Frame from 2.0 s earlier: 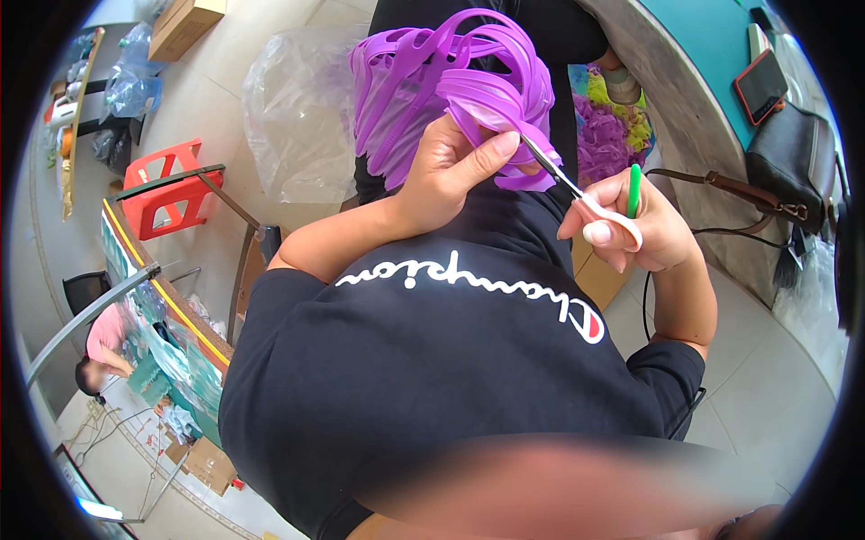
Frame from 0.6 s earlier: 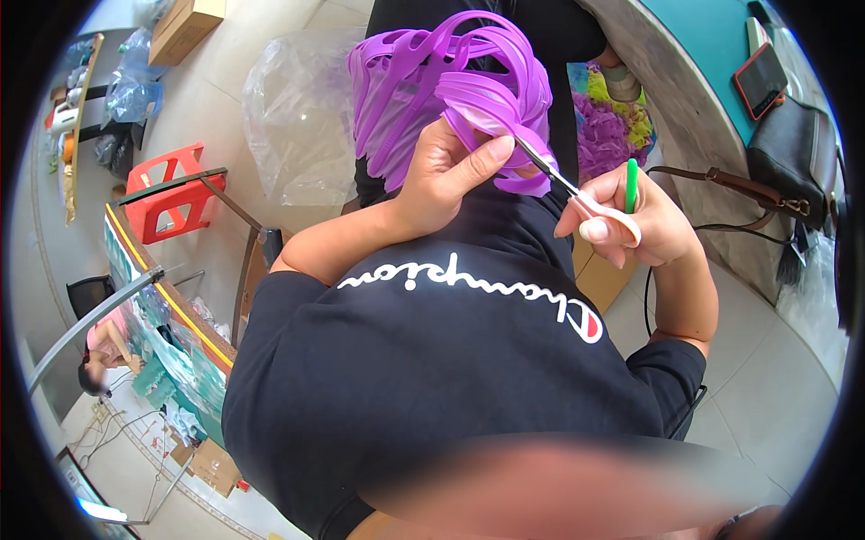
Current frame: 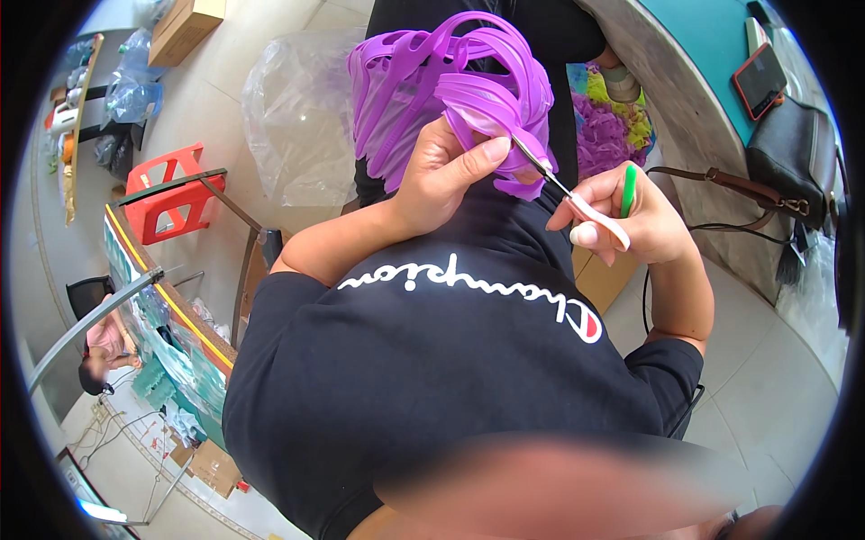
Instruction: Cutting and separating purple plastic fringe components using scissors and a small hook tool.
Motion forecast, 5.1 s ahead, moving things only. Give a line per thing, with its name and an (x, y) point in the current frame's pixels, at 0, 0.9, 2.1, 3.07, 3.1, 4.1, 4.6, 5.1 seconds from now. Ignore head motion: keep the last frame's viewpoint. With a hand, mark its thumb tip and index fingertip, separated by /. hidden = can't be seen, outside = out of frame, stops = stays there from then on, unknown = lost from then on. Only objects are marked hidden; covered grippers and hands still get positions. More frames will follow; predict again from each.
pink-handled scissors: (573, 200) (568, 191) (571, 92) (564, 105) (541, 111) outside outside outside
green-handled hook tool: (629, 192) (627, 184) (602, 102) (592, 110) (578, 105) outside (634, 88) (723, 176)
bundle of purple plastic straps: (453, 97) (450, 97) (441, 94) (425, 85) (428, 83) (438, 79) (422, 75) (429, 1)
left hand: (499, 143)/(522, 130) (502, 150)/(524, 136) (525, 153)/(521, 142) (497, 110)/(501, 125) (498, 111)/(503, 123) (382, 126)/(353, 98) (267, 34)/(274, 20) outside
right hand: (571, 242)/(561, 223) (565, 239)/(557, 214) (534, 108)/(547, 89) (530, 105)/(546, 77) (527, 102)/(541, 78) outside (619, 93)/(624, 85) (717, 153)/(719, 148)

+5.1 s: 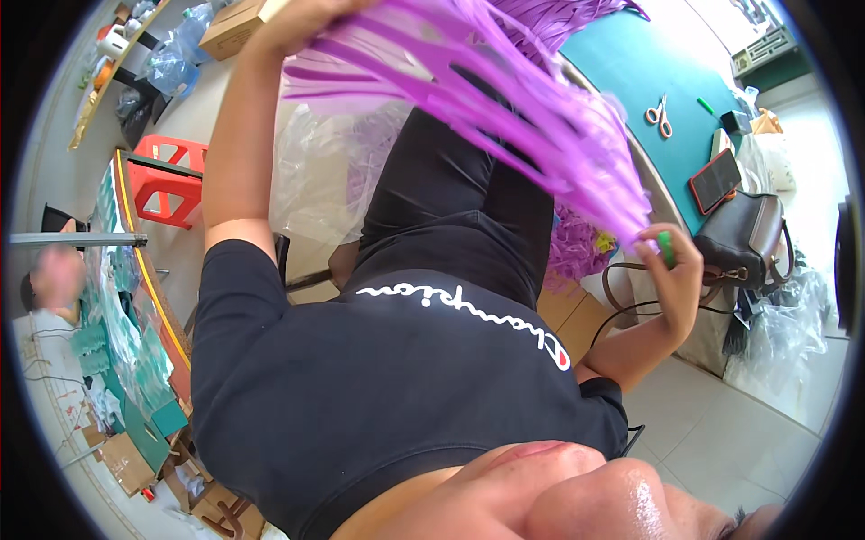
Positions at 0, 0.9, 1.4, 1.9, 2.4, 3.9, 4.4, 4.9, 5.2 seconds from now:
green-handled hook tool: (666, 248) (578, 189) (644, 246) (566, 142) (601, 169) (554, 217) (737, 113) (542, 233) (524, 238)
bundle of purple plastic straps: (487, 94) (475, 150) (471, 186) (498, 149) (484, 179) (476, 171) (512, 212) (465, 168) (463, 169)
left hand: (366, 1)/outside (381, 105)/(398, 109) (396, 82)/(429, 88) (477, 65)/(524, 86) (492, 150)/(493, 132) (490, 165)/(489, 149) (495, 230)/(495, 222) (484, 148)/(485, 151) (478, 148)/(482, 152)
right hand: (662, 231)/(665, 228) (564, 185)/(569, 193) (638, 238)/(638, 240) (545, 134)/(546, 127) (612, 147)/(574, 148) (522, 172)/(528, 165) (705, 77)/(698, 70) (511, 184)/(515, 176) (493, 193)/(501, 182)

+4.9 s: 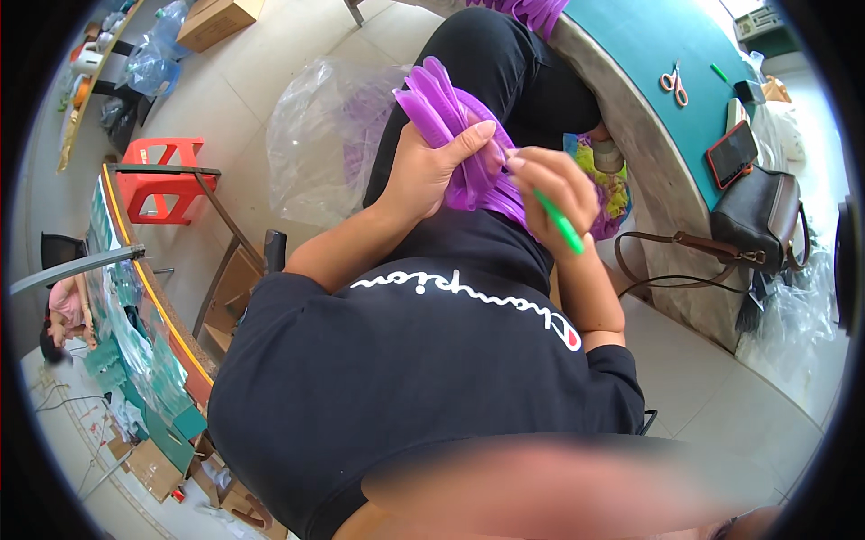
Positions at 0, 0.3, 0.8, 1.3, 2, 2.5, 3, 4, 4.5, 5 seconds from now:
green-handled hook tool: (557, 220) (537, 226) (559, 184) (624, 172) hidden hidden (778, 55) (630, 210) (612, 218) (703, 193)
bundle of purple plastic straps: (466, 151) (464, 152) (464, 161) (477, 170) (461, 143) (455, 152) (484, 155) stops
single purple plastic strap: hidden hidden hidden (530, 133) (695, 227) (679, 188) (613, 85) (523, 112) (518, 110) (429, 86)
left hand: (487, 126)/(488, 128) (480, 125)/(484, 129) (472, 117)/(474, 124) (457, 112)/(451, 101) (342, 82)/(350, 78) (385, 64)/(358, 33) (600, 162)/(600, 123) (545, 153)/(547, 113) (538, 160)/(537, 119) (357, 79)/(371, 43)
right hand: (519, 166)/(525, 158) (500, 175)/(509, 164) (520, 160)/(518, 156) (594, 151)/(608, 157) (814, 325)/(809, 322) unknown

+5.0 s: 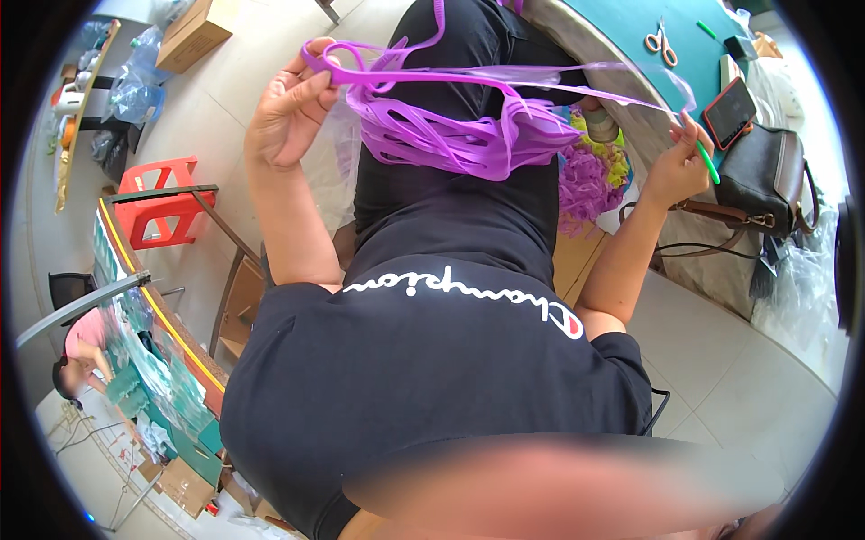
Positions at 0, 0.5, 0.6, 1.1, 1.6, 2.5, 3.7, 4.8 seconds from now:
pink-handled scissors: (661, 43) (661, 43) (661, 43) (661, 43) (661, 43) (645, 41) (515, 167) (520, 142)
green-handled hook tool: (704, 158) (698, 161) (654, 136) (569, 116) (583, 151) (663, 45) (549, 177) (548, 153)
single purple plastic strap: (399, 76) (408, 38) (420, 44) (431, 42) (528, 116) (486, 116) (489, 110) (501, 109)
left hand: (323, 81)/(334, 42) (323, 37)/(318, 14) (354, 32)/(347, 9) (360, 16)/(351, 0) (516, 113)/(521, 87) (485, 103)/(491, 102) (477, 92)/(491, 95) (492, 101)/(499, 108)
right hand: (694, 124)/(685, 119) (678, 130)/(666, 126) (634, 109)/(621, 107) (516, 94)/(542, 95) (541, 105)/(565, 118) (640, 53)/(649, 53) (512, 190)/(510, 164) (522, 167)/(511, 141)

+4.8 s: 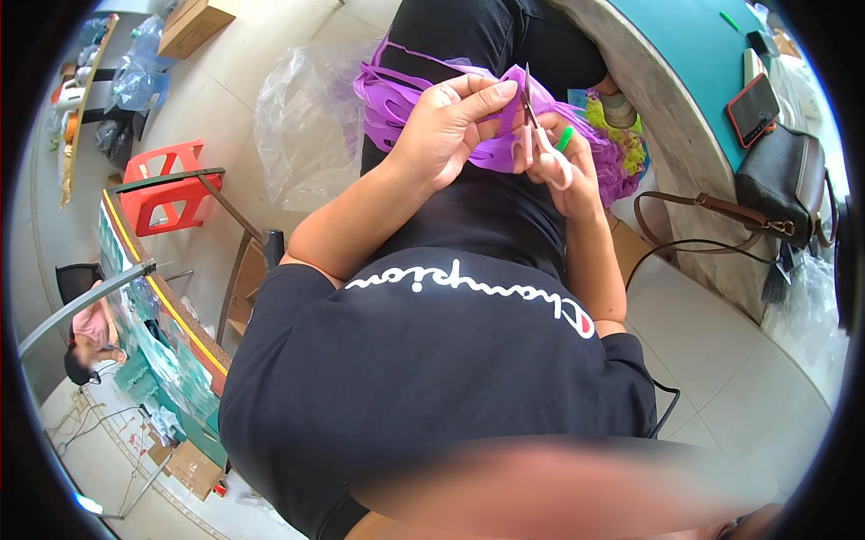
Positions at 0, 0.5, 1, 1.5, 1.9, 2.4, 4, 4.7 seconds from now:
pink-handled scissors: (534, 128) (528, 131) (529, 131) (535, 131) (546, 130) (552, 148) (524, 168) (522, 164)
green-handled hook tool: (564, 140) (556, 145) (559, 143) (564, 142) (574, 139) (577, 154) (555, 172) (552, 168)
single purple plastic strap: (514, 92) (513, 90) (517, 90) (519, 93) (525, 97) (511, 103) (472, 91) (473, 98)
left hand: (504, 83)/(511, 90) (500, 83)/(513, 89) (504, 86)/(513, 93) (511, 94)/(513, 98) (517, 106)/(518, 105) (509, 102)/(514, 95) (452, 76)/(486, 95) (456, 91)/(474, 121)
right hand: (536, 156)/(524, 126) (521, 157)/(522, 127) (529, 155)/(523, 127) (536, 157)/(527, 126) (560, 154)/(535, 126) (580, 178)/(541, 154) (539, 212)/(512, 172) (540, 207)/(517, 170)

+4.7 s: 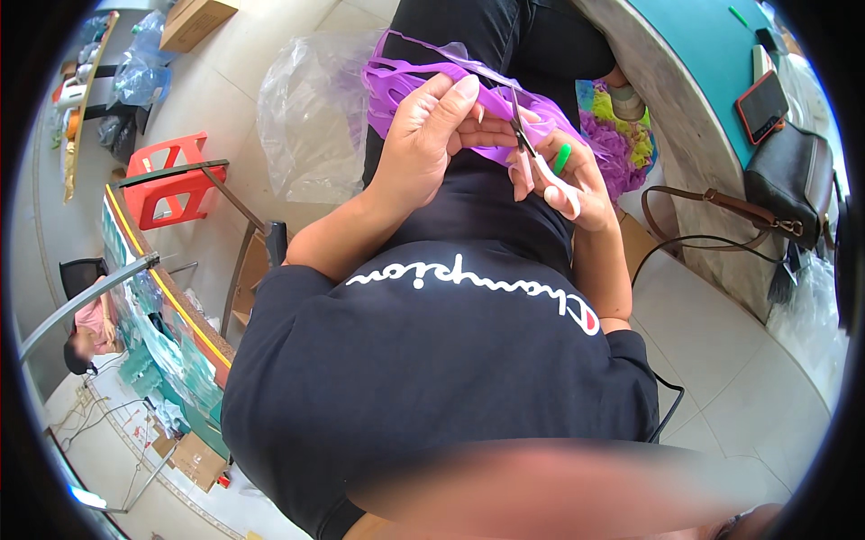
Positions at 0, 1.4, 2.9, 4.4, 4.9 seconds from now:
single purple plastic strap: (480, 86) (488, 99) (492, 103) outside outside
left hand: (462, 79)/(480, 110) (476, 91)/(496, 109) (482, 93)/(495, 114) outside outside

